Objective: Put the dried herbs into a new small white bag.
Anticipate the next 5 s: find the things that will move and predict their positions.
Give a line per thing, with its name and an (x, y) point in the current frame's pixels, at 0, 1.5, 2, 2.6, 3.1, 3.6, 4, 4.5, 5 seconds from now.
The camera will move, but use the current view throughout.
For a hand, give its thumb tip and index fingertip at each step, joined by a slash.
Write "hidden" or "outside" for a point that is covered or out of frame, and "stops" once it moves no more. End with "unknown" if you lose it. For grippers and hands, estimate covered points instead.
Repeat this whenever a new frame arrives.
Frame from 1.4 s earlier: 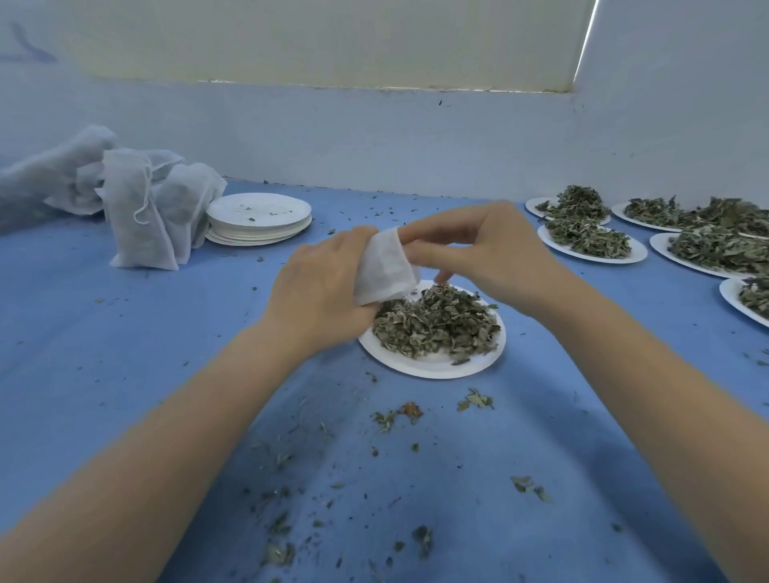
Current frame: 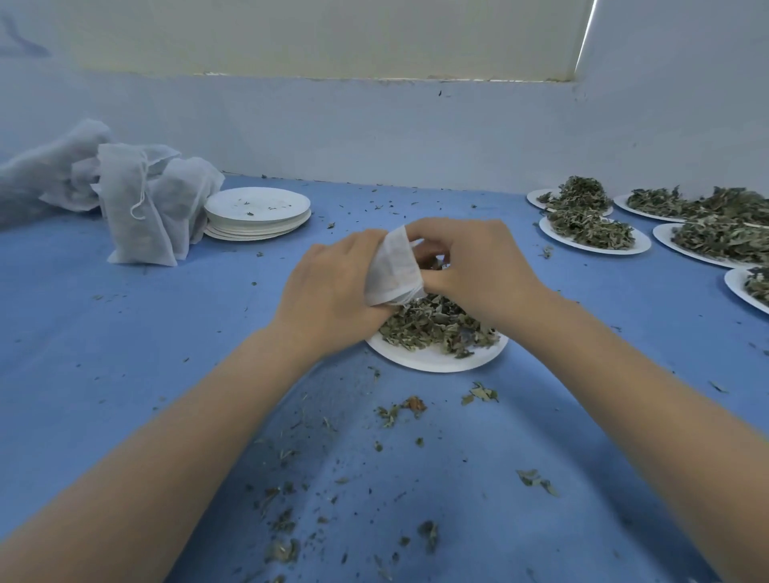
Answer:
small white drawstring bag: (390, 269) (386, 276) (354, 267) (355, 271) (372, 274) (377, 276) (386, 273) (390, 266) (376, 270)
dried green herbs: (436, 325) (436, 325) (405, 313) (416, 249) (406, 266) (441, 325) (441, 325) (441, 325) (446, 316)
left hand: (397, 293)/(387, 236) (390, 290)/(384, 240) (356, 284)/(347, 238) (358, 290)/(352, 245) (394, 291)/(380, 246) (397, 296)/(387, 247) (398, 293)/(396, 244) (378, 297)/(381, 238) (360, 296)/(359, 247)
right hand: (401, 272)/(387, 250) (393, 270)/(385, 233) (376, 327)/(378, 294) (413, 239)/(401, 232) (390, 281)/(394, 258) (387, 269)/(379, 268) (408, 276)/(390, 288) (429, 269)/(398, 262) (442, 294)/(444, 284)

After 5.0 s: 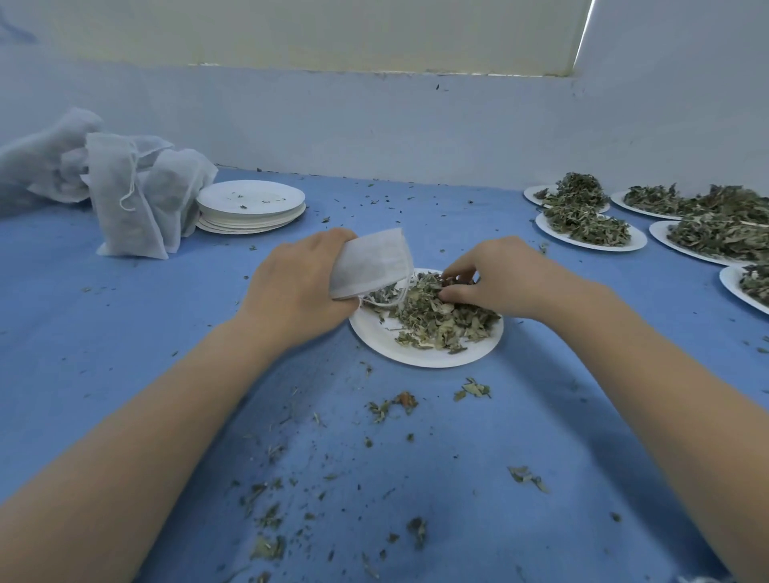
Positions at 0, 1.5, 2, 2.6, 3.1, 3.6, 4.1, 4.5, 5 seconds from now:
small white drawstring bag: (369, 264) (368, 264) (366, 263) (368, 270) (376, 264) (377, 283) (371, 268) stops
dried green herbs: (440, 311) (439, 312) (424, 315) (423, 264) (432, 317) (432, 317) (432, 317) (432, 317) (423, 306)
left hand: (353, 290)/(352, 241) (359, 292)/(354, 240) (357, 291)/(352, 242) (347, 291)/(345, 249) (370, 287)/(359, 235) (375, 302)/(368, 255) (373, 288)/(360, 243) (360, 285)/(347, 236) (363, 288)/(350, 241)
right hand: (436, 289)/(438, 279) (412, 254)/(395, 249) (428, 343)/(417, 327) (421, 266)/(404, 254) (401, 269)/(391, 245) (381, 291)/(366, 301) (385, 268)/(362, 255) (455, 351)/(457, 295) (433, 331)/(440, 314)

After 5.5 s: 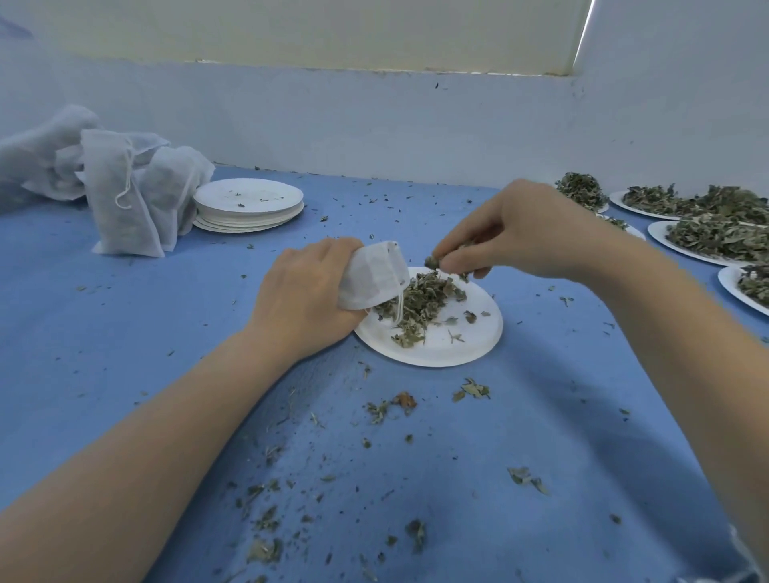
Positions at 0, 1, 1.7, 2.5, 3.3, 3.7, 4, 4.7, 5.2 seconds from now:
small white drawstring bag: (371, 275) (374, 279) (363, 268) (348, 258) (377, 275) (376, 274) (382, 277) (363, 262) (349, 255)
dried green herbs: (437, 262) (413, 317) (413, 317) (412, 307) (415, 254) (414, 319) (414, 319) (409, 316) (423, 261)
left hand: (361, 298)/(355, 251) (386, 291)/(366, 252) (361, 291)/(348, 251) (344, 280)/(330, 232) (369, 308)/(353, 256) (386, 297)/(364, 245) (397, 291)/(373, 255) (365, 287)/(354, 224) (350, 276)/(337, 225)
right hand: (440, 265)/(432, 259) (380, 277)/(358, 277) (386, 268)/(363, 254) (429, 312)/(408, 287) (397, 266)/(387, 261) (385, 267)/(363, 265) (382, 267)/(368, 274) (392, 282)/(394, 267) (411, 270)/(407, 265)

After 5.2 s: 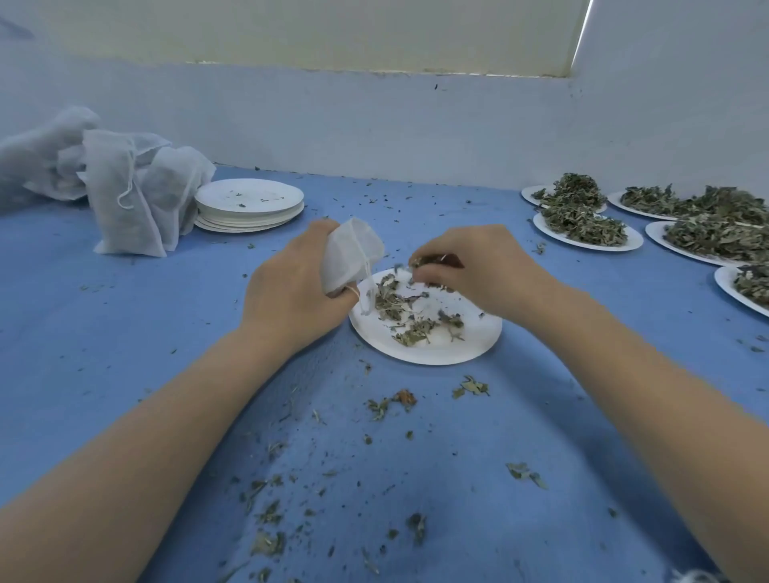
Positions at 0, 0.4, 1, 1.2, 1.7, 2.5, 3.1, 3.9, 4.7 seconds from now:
small white drawstring bag: (350, 255) (359, 264) (381, 261) (385, 266) (347, 254) (339, 249) (348, 267) (375, 282) (365, 248)
dried green herbs: (423, 261) (424, 245) (418, 324) (418, 324) (418, 324) (416, 324) (416, 321) (413, 271) hidden
left hand: (351, 276)/(338, 225) (345, 289)/(340, 234) (382, 285)/(372, 224) (385, 284)/(377, 232) (357, 272)/(345, 214) (341, 267)/(329, 220) (350, 286)/(342, 237) (380, 293)/(371, 245) (407, 273)/(376, 225)
right hand: (412, 269)/(407, 265) (416, 254)/(410, 244) (392, 273)/(364, 248) (402, 266)/(375, 270) (390, 253)/(368, 244) (395, 271)/(387, 287) (398, 343)/(392, 291) (390, 272)/(377, 273) (375, 257)/(349, 239)

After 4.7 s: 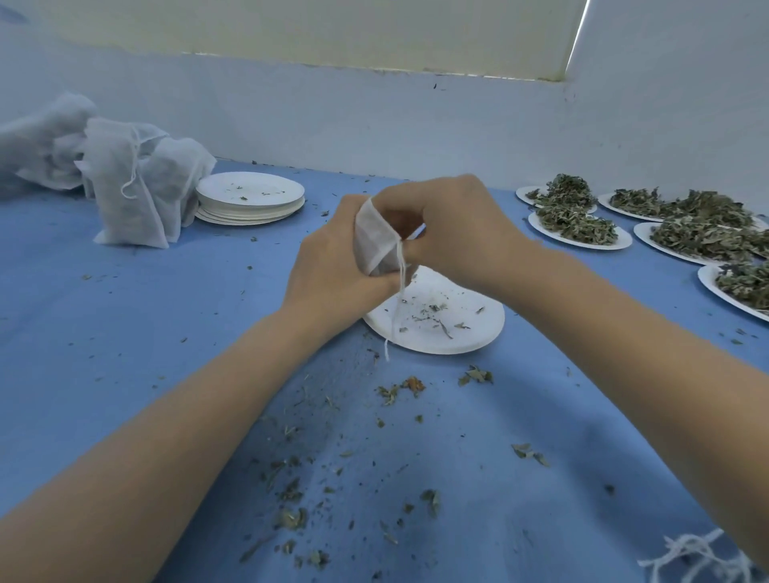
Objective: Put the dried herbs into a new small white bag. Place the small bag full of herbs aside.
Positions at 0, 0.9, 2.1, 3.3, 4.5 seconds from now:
small white drawstring bag: (376, 240) (341, 253) (154, 174) hidden (149, 188)
white paper plate: (434, 311) (418, 303) (235, 185) (246, 188) (246, 188)
white paper plate with dried herbs: (580, 230) (580, 230) hidden (588, 212) (524, 203)
left hand: (416, 265)/(387, 218) (342, 279)/(324, 239) (171, 189)/(112, 161) (537, 225)/(536, 207) (474, 212)/(472, 192)
right hand: (385, 249)/(361, 231) (395, 350)/(463, 250) (203, 202)/(261, 173) (559, 229)/(594, 210) (505, 238)/(570, 190)

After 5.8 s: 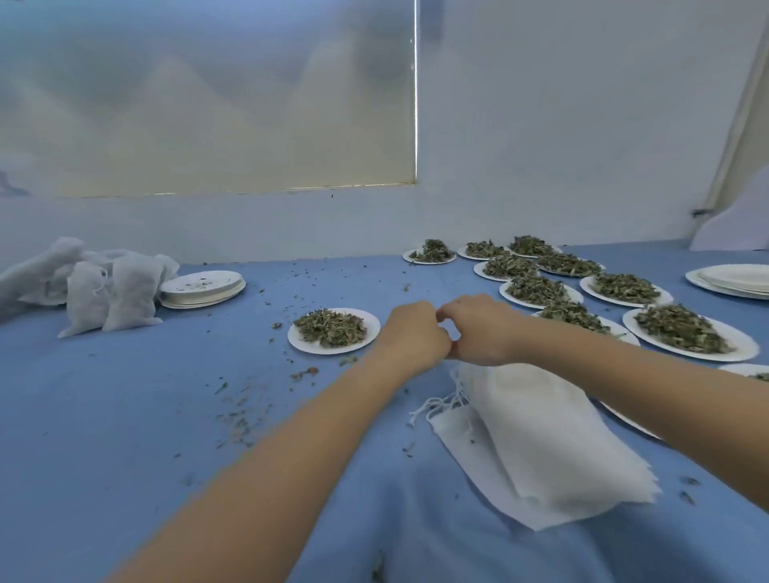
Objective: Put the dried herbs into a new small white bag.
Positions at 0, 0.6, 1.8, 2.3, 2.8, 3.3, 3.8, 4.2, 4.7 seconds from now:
small white drawstring bag: (541, 421) (541, 420) (358, 293) (320, 281) (309, 272) (300, 286) (280, 323) (273, 321) (285, 318)
left hand: (430, 328)/(434, 326) (476, 378)/(474, 347) (363, 234)/(373, 246) (333, 231)/(349, 234) (325, 286)/(335, 238) (299, 302)/(301, 270) (288, 333)/(280, 303) (281, 330)/(275, 304) (294, 329)/(289, 298)
right hand: (430, 346)/(430, 316) (500, 363)/(492, 353) (369, 248)/(374, 257) (323, 247)/(330, 272) (324, 247)/(297, 249) (320, 246)/(312, 272) (308, 321)/(319, 304) (302, 325)/(317, 326) (308, 301)/(309, 301)

